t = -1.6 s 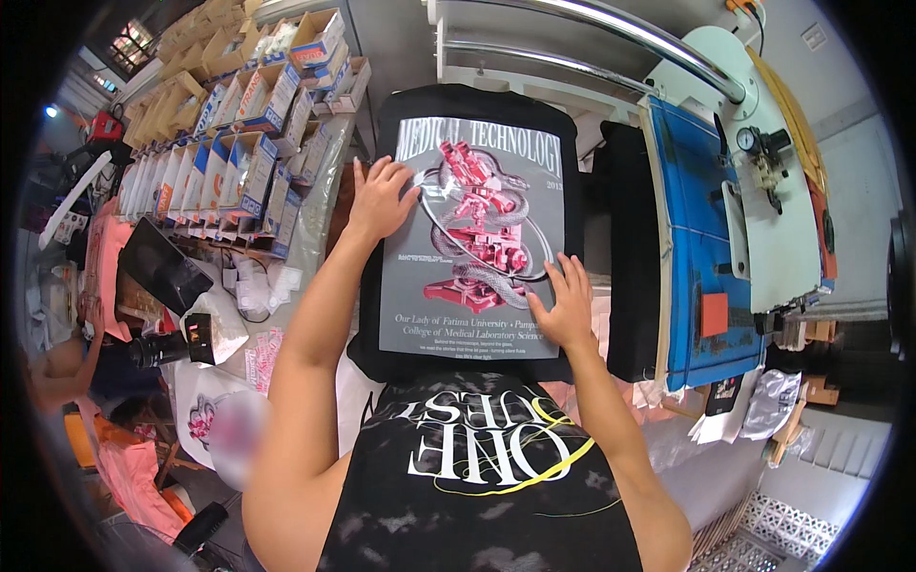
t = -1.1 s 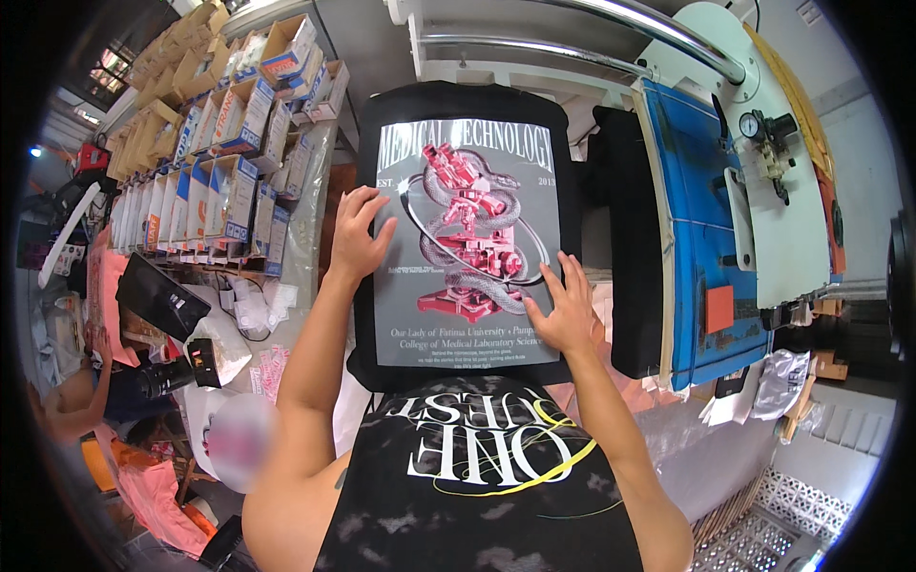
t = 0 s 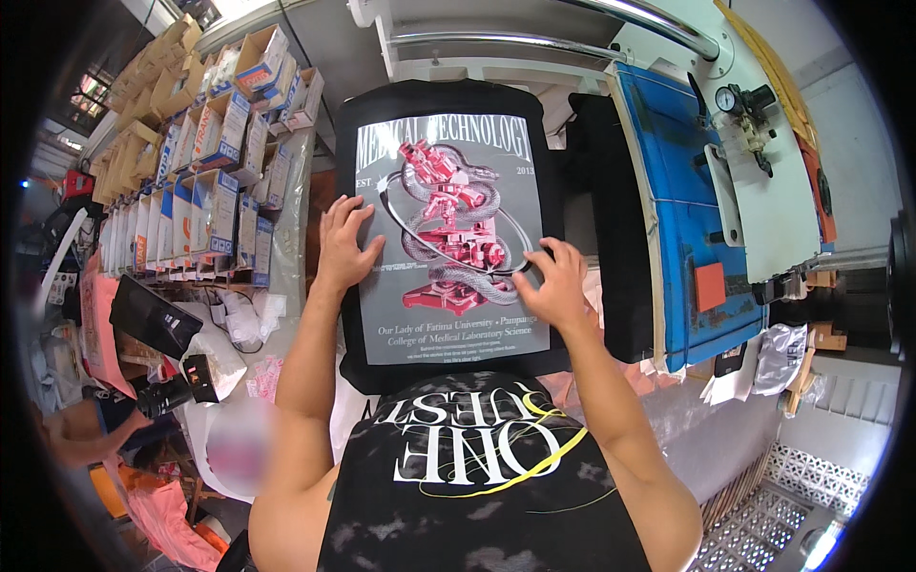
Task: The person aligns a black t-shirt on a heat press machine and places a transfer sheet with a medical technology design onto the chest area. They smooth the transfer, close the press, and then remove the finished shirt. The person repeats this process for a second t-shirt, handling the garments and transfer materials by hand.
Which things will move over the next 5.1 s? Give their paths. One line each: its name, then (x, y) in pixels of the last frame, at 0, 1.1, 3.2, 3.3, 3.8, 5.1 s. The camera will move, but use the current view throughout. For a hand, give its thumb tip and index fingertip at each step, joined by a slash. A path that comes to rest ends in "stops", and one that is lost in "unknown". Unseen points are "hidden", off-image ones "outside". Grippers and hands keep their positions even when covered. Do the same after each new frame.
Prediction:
left hand: (378, 236)/(370, 211) (293, 152)/(310, 146) (301, 151)/(313, 148) (300, 150)/(313, 145) (309, 164)/(311, 160) (371, 290)/(366, 277)
right hand: (525, 271)/(534, 255) (572, 132)/(569, 132) (568, 129)/(564, 129) (566, 128)/(560, 129) (565, 149)/(571, 145) (538, 296)/(546, 281)

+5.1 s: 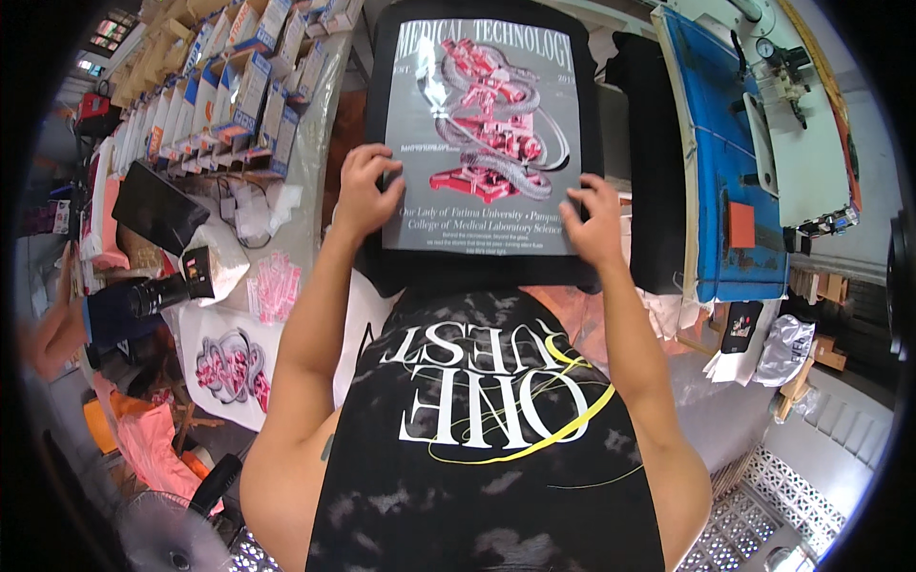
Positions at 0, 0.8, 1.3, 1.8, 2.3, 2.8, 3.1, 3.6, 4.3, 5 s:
left hand: (396, 176)/(393, 161) (322, 217)/(329, 204) (317, 221)/(323, 204) (314, 223)/(312, 210) (384, 216)/(386, 205) (397, 223)/(394, 209) (393, 219)/(392, 204) (331, 211)/(340, 208) (326, 225)/(326, 215) (347, 263)/(348, 256)
right hand: (569, 204)/(579, 191) (632, 228)/(625, 226) (633, 230)/(628, 225) (634, 229)/(628, 225) (570, 232)/(582, 210) (553, 239)/(572, 214) (561, 233)/(577, 212) (632, 228)/(624, 225) (696, 230)/(699, 225) (780, 199)/(782, 212)

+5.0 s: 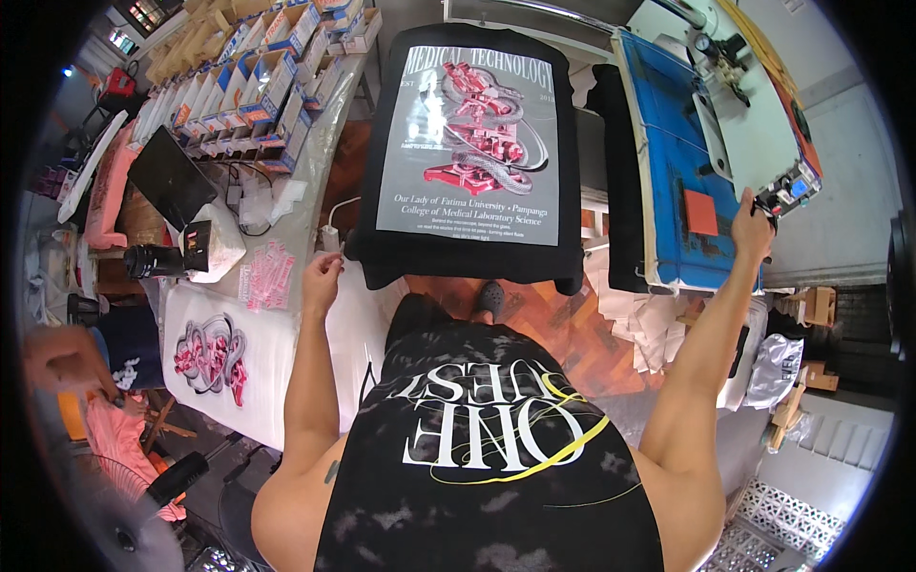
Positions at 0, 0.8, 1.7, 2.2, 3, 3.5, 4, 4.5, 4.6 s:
blue and white heat press head: (710, 140) (546, 97) (472, 97) stops
black printed t-shirt: (623, 172) (623, 172) (700, 206) (741, 212) (758, 300) (728, 379) (681, 381) (694, 369) (698, 370)
left hand: (340, 260)/(341, 255) (328, 315)/(329, 309) (497, 353)/(491, 357) (649, 240)/(653, 251) (729, 339)/(733, 331) (678, 347)/(679, 334) (594, 385)/(591, 361) (597, 352)/(606, 336) (604, 358)/(617, 346)
right hand: (746, 190)/(751, 207) (544, 146)/(628, 79) (625, 202)/(635, 207) (722, 257)/(724, 264) (764, 282)/(753, 268) (749, 412)/(742, 396) (745, 395)/(745, 391) (768, 360)/(773, 347) (770, 354)/(772, 340)

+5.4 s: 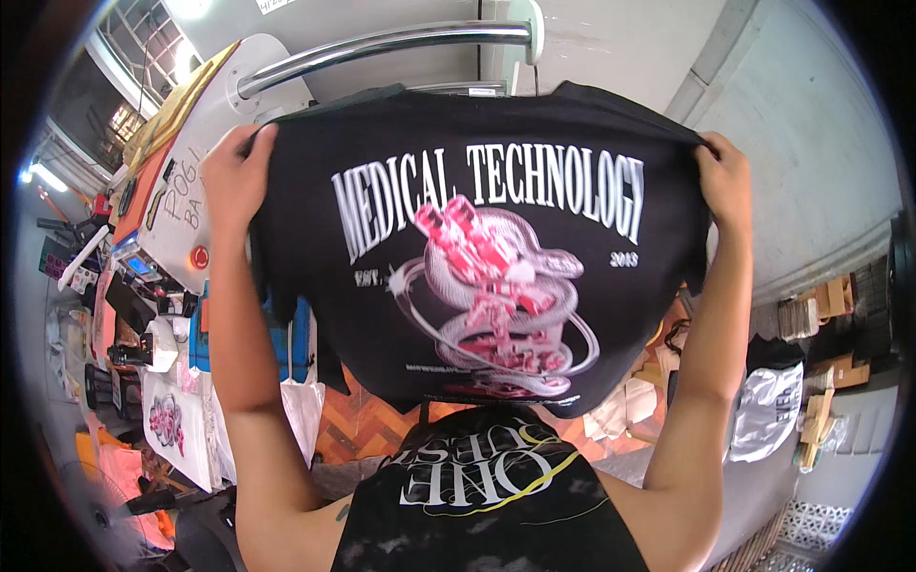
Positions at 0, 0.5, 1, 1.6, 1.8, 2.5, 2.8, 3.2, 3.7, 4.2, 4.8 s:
blue and white heat press head: (193, 243) (193, 243) (193, 243) (193, 243) (193, 243) (193, 243) (193, 243) (193, 243) (193, 243) (215, 223) (269, 268)
left hand: (270, 131)/(261, 133) (367, 145)/(366, 152) (471, 150)/(471, 133) (395, 268)/(378, 251) (374, 339)/(388, 334) (378, 394)/(375, 390) (356, 454)/(351, 446) (255, 435)/(246, 431) (202, 315)/(198, 312) (195, 272)/(179, 267) (303, 322)/(263, 290)
right hand: (701, 150)/(696, 140) (583, 149)/(581, 154) (485, 153)/(490, 134) (573, 246)/(575, 248) (599, 314)/(584, 322) (502, 196)/(512, 181) (456, 154)/(474, 135) (494, 151)/(511, 138) (589, 464)/(597, 461) (539, 474)/(542, 468) (469, 409)/(467, 385)

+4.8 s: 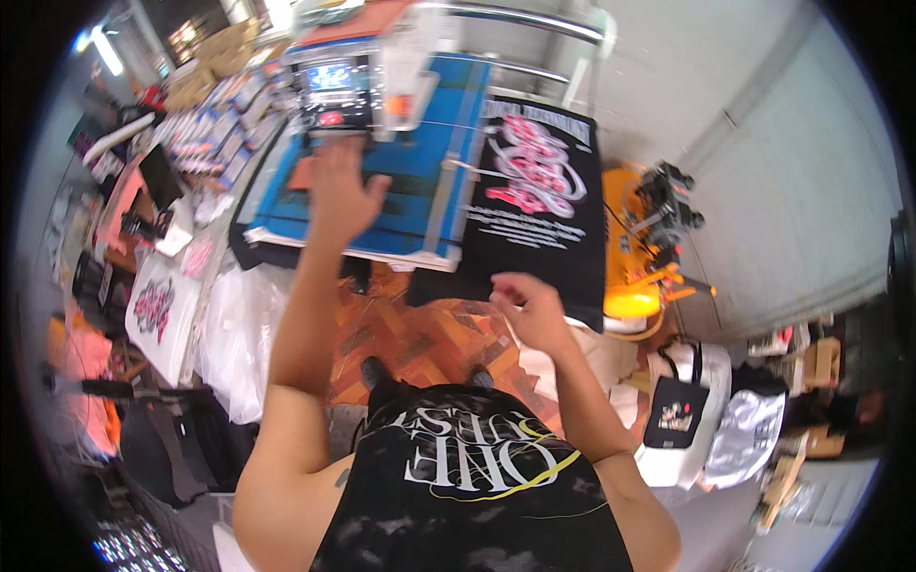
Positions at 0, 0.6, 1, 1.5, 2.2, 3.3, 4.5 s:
black t-shirt with transfer film: (258, 246) (258, 246) (258, 246) (296, 167) (179, 154) outside outside
medical technology transfer sheet: hidden (323, 161) (323, 161) (331, 167) hidden outside outside
blue and white heat press head: (365, 129) (523, 124) (560, 148) (540, 142) stops
left hand: (379, 177)/(358, 137) (220, 315)/(219, 309) (230, 267)/(229, 259) (243, 235)/(256, 237) (148, 223)/(152, 211) outside (209, 467)/(217, 470)
right hand: (498, 302)/(501, 281) (543, 107)/(609, 119) (617, 130)/(662, 147) (410, 198)/(430, 178) outside (218, 514)/(212, 510) (293, 388)/(298, 384)

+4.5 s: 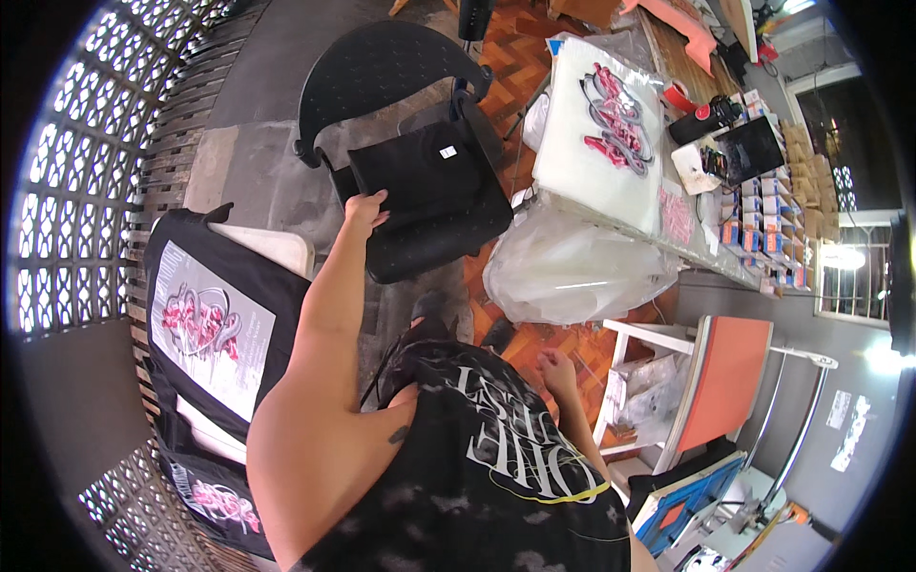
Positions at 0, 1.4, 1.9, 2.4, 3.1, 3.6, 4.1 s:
plain black t-shirt: (415, 174) (548, 467) (543, 452) (641, 413) (741, 400) (695, 375) (699, 375)
brown cardboard insert: hidden (555, 522) (549, 553) hidden hidden hidden hidden
left hand: (383, 190)/(379, 196) (556, 477)/(572, 473) (563, 476)/(569, 472) (689, 347)/(692, 351) (782, 291)/(781, 285) (712, 302)/(699, 315) (716, 279)/(709, 282)
right hand: (541, 356)/(541, 354) (534, 494)/(538, 493) (515, 447)/(532, 448) (601, 472)/(602, 478) (730, 493)/(727, 495) (668, 448)/(664, 437) (654, 473)/(650, 461)

